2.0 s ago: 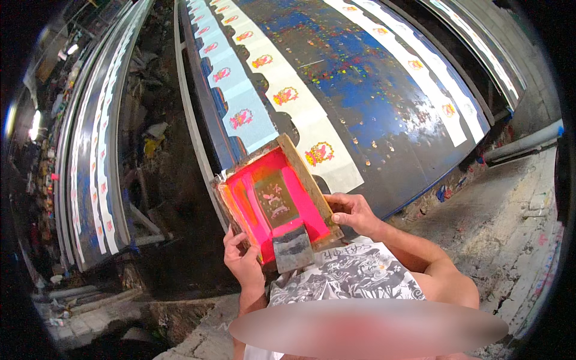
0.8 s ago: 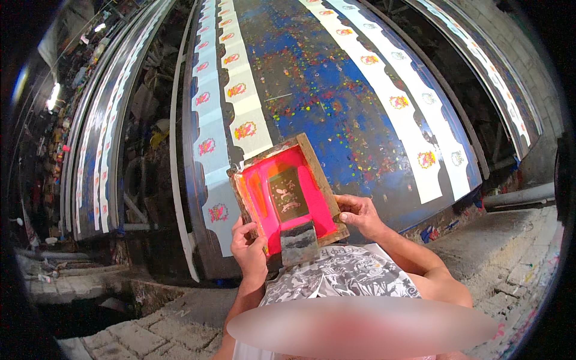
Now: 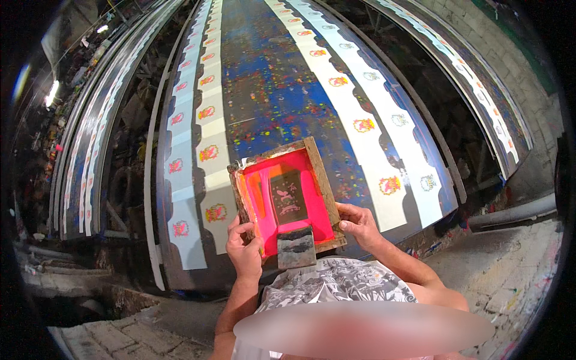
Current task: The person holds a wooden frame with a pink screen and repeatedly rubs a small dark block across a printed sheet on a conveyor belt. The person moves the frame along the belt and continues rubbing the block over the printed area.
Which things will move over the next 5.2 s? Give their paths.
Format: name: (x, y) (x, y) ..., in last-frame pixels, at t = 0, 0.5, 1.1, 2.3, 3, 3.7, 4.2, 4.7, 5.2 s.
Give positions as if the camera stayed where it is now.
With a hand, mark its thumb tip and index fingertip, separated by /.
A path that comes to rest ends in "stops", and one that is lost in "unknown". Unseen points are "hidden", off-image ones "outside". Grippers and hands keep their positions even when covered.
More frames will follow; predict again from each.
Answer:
wooden screen printing frame with pink ink: (287, 200) (350, 195) (371, 185) (440, 169) (449, 202) (427, 231) (430, 188) stops
small dark squeegee block: (296, 247) (360, 243) (380, 231) (454, 200) (468, 215) (452, 232) (451, 183) (448, 187) (459, 185)
left hand: (259, 237)/(251, 225) (322, 234)/(316, 224) (343, 223)/(339, 214) (429, 203)/(427, 197) (449, 239)/(448, 237) (435, 260)/(426, 268) (438, 213)/(436, 214) stops
right hand: (339, 224)/(329, 205) (398, 216)/(386, 201) (417, 206)/(404, 191) (470, 174)/(456, 166) (469, 181)/(455, 178) (445, 199)/(434, 198) (440, 157)/(430, 155) (439, 159)/(431, 159) (465, 177)/(460, 182)

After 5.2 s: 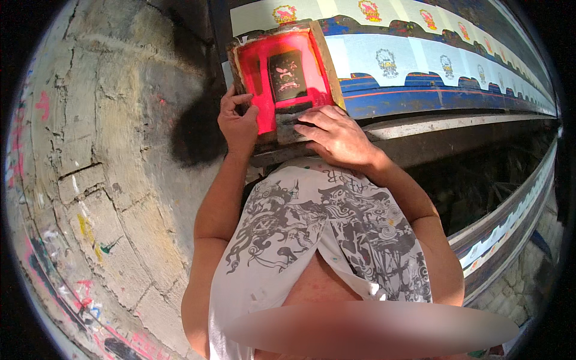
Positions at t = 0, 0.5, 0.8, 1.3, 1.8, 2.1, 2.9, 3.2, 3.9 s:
wooden screen printing frame with pink ink: (286, 82) (276, 82) (285, 83) (277, 84) (284, 83) (282, 81) (339, 66) (392, 69) (405, 72)
small dark squeegee block: (294, 125) (284, 113) (282, 56) (285, 116) (284, 64) (288, 111) (350, 111) (392, 110) (400, 114)
left hand: (251, 106)/(249, 97) (246, 108)/(243, 99) (251, 106)/(246, 95) (246, 105)/(243, 95) (248, 101)/(245, 91) (251, 101)/(245, 88) (297, 92)/(296, 75) (344, 88)/(345, 72) (345, 93)/(348, 77)
right hand: (310, 144)/(299, 126) (301, 117)/(282, 106) (297, 61)/(272, 53) (304, 126)/(283, 113) (296, 70)/(276, 60) (304, 121)/(283, 109) (383, 113)/(385, 93) (426, 117)/(430, 99) (440, 122)/(444, 105)

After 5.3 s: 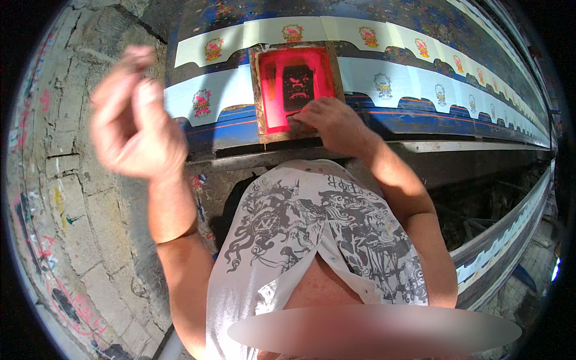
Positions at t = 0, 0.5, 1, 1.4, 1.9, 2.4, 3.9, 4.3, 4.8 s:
wooden screen printing frame with pink ink: (296, 89) (296, 89) (296, 89) (296, 89) (296, 89) (306, 86) (301, 90) (286, 85) (275, 94)
small dark squeegee block: (303, 121) (304, 61) (303, 108) (306, 130) (308, 131) (314, 124) (305, 128) (289, 124) (278, 97)
right hand: (317, 125)/(299, 116) (315, 65)/(297, 53) (314, 116)/(297, 105) (311, 151)/(304, 132) (322, 146)/(318, 127) (345, 127)/(349, 110) (346, 136)/(345, 120) (296, 139)/(284, 124) (292, 98)/(277, 89)

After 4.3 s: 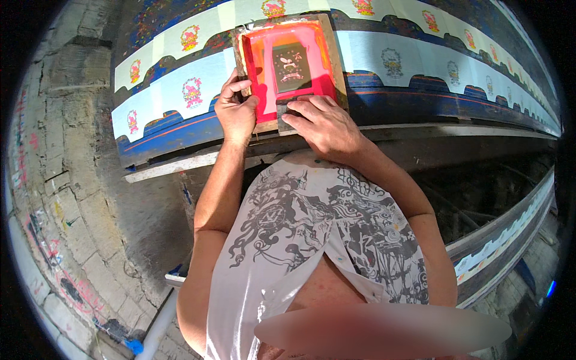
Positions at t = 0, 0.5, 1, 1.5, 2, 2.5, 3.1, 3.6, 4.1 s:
wooden screen printing frame with pink ink: (289, 71) (278, 80) (283, 74) (287, 83) (292, 73) (301, 73) (313, 76) (299, 75) (300, 74)
small dark squeegee block: (293, 116) (279, 85) (277, 42) (290, 120) (291, 63) (306, 118) (323, 122) (306, 119) (306, 118)
left hand: (255, 95)/(251, 82) (248, 105)/(244, 95) (253, 97)/(251, 89) (257, 107)/(257, 99) (264, 96)/(263, 90) (268, 95)/(270, 86) (279, 98)/(280, 90) (265, 98)/(261, 90) (268, 96)/(266, 87)
right hand: (302, 132)/(287, 116) (297, 86)/(278, 76) (291, 48)/(269, 34) (306, 127)/(289, 118) (301, 69)/(282, 60) (316, 133)/(304, 120) (360, 122)/(361, 104) (347, 126)/(347, 106) (315, 141)/(307, 123)

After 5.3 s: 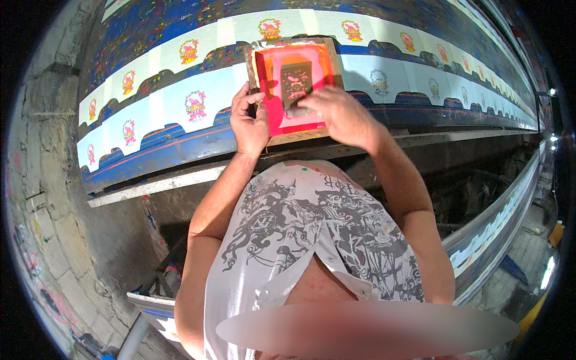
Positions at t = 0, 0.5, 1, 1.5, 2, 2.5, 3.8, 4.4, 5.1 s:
wooden screen printing frame with pink ink: (294, 89) (297, 87) (302, 86) (325, 83) (327, 86) (318, 82) (334, 90) (332, 89) (364, 86)
small dark squeegee block: (300, 110) (298, 77) (308, 124) (332, 127) (330, 125) (326, 122) (339, 70) (337, 118) (368, 127)
left hand: (260, 107)/(263, 95) (264, 102)/(264, 90) (272, 107)/(273, 91) (291, 105)/(294, 93) (291, 103)/(290, 91) (287, 102)/(286, 91) (302, 102)/(304, 94) (306, 107)/(306, 92) (333, 105)/(338, 95)
right hand: (327, 114)/(303, 106) (311, 85)/(292, 72) (319, 139)/(305, 124) (363, 126)/(364, 111) (367, 127)/(368, 112) (332, 138)/(325, 123) (352, 79)/(336, 68) (350, 131)/(337, 118) (393, 131)/(396, 119)

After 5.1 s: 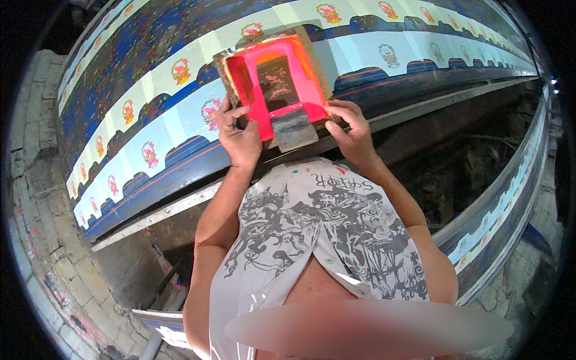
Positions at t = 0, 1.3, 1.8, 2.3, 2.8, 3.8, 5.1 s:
wooden screen printing frame with pink ink: (275, 86) (279, 92) (283, 88) (270, 102) (272, 100) (275, 99) (261, 94)
small dark squeegee block: (294, 130) (293, 134) (288, 100) (265, 101) (280, 131) (263, 76) (283, 127)
left hand: (252, 120)/(248, 109) (255, 120)/(249, 111) (257, 120)/(252, 110) (244, 134)/(238, 126) (244, 131)/(236, 124) (242, 120)/(236, 114) (240, 123)/(233, 111)
right hand: (328, 124)/(327, 108) (310, 150)/(300, 138) (302, 97)/(285, 91) (281, 105)/(264, 98) (297, 131)/(278, 125) (281, 79)/(260, 72) (310, 122)/(304, 105)

